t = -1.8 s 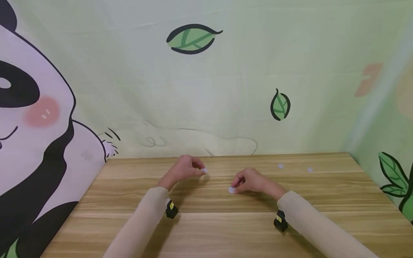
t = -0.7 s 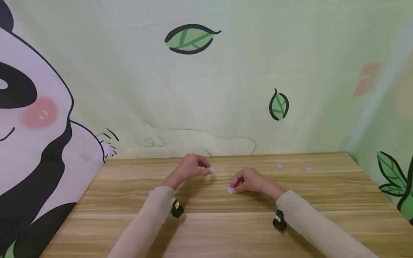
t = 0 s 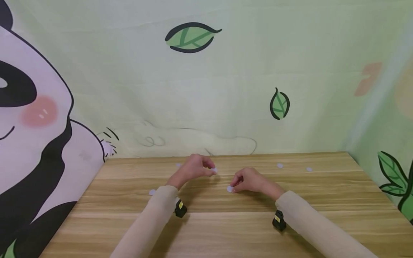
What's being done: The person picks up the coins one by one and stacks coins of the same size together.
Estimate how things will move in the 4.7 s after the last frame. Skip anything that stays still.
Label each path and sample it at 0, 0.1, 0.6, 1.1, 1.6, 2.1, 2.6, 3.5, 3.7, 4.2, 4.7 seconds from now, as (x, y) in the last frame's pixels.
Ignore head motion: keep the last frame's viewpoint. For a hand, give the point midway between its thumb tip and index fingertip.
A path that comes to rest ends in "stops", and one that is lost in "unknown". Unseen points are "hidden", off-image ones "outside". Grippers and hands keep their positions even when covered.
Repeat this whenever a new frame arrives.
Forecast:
large silver coin: (215, 171) (215, 171) (219, 172) (222, 176) (224, 179) (225, 183) (228, 185) stops
left hand: (213, 168) (213, 168) (217, 170) (219, 173) (221, 177) (222, 179) (224, 181) stops

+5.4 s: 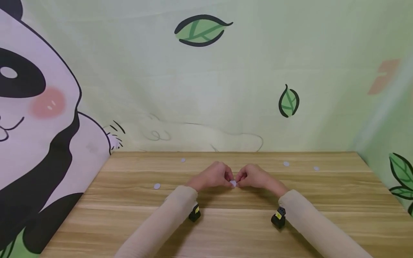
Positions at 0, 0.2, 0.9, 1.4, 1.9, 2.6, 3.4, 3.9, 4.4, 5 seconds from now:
right hand: (233, 179) (233, 179) (254, 169) (272, 162) (280, 162) (279, 162) (276, 161) stops

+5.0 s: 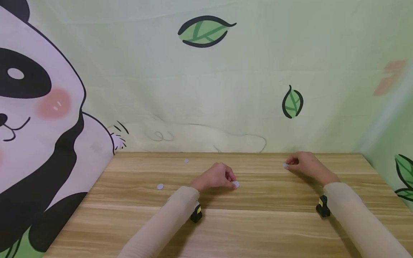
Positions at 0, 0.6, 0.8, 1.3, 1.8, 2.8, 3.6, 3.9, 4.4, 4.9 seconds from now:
medium silver coin: (285, 165) (284, 165) (285, 165) (285, 164) (284, 163) (278, 163) (271, 168) (269, 169) (264, 174) (259, 179)
right hand: (276, 163) (277, 162) (277, 163) (277, 163) (276, 161) (271, 162) (264, 166) (262, 167) (258, 172) (253, 176)

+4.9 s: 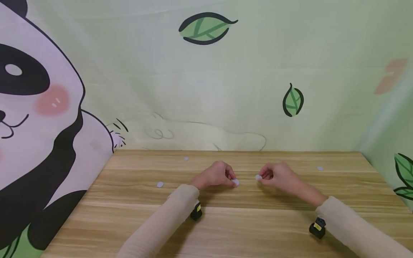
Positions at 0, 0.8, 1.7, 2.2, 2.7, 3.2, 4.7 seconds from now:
medium silver coin: (259, 177) (251, 183) stops
left hand: (231, 179) (231, 179) (231, 179) (231, 179) (231, 179) (231, 179) (181, 171)
right hand: (253, 175) (246, 179) stops

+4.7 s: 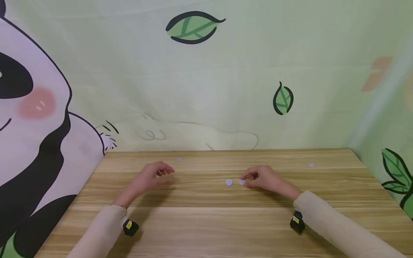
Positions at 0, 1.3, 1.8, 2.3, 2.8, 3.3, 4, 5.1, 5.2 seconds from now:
medium silver coin: (152, 186) (152, 186) (153, 186) (152, 186) (153, 187) (153, 186) (155, 183) (161, 181) (162, 181)
left hand: (174, 172) (154, 180) (154, 181) (156, 182) (156, 182) (156, 182) (157, 179) (162, 178) (163, 178)

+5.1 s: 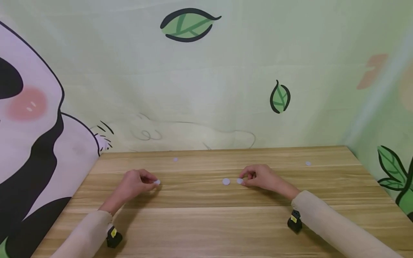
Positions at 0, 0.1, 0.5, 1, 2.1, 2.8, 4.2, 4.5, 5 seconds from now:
medium silver coin: (157, 182) (158, 182) (161, 181) (170, 179) (185, 177) (192, 178) (204, 179) (208, 179) (213, 178)
left hand: (159, 179) (160, 178) (163, 177) (171, 176) (185, 173) (192, 174) (202, 176) (206, 177) (210, 176)

